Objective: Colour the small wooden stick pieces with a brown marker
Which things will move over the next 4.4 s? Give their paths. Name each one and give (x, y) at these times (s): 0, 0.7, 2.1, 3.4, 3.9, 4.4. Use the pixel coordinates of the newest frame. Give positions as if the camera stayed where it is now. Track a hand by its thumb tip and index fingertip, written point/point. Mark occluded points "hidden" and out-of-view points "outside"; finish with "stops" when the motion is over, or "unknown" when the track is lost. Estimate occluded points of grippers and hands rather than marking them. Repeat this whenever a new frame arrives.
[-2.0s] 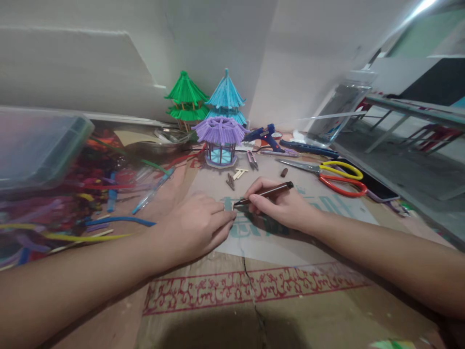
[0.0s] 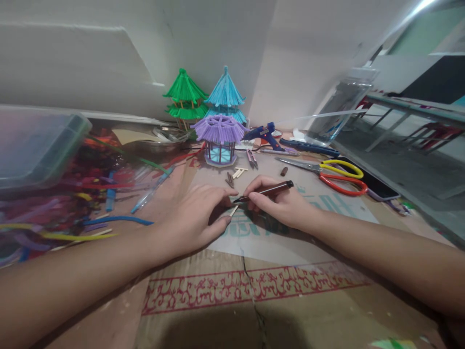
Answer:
left hand: (229, 215)/(236, 197) (231, 216)/(241, 202) (233, 217)/(232, 207) stops
right hand: (247, 196)/(246, 198) (248, 200)/(247, 202) (246, 199)/(246, 202) (246, 207)/(245, 208) (245, 209)/(246, 209) (247, 197)/(246, 198)

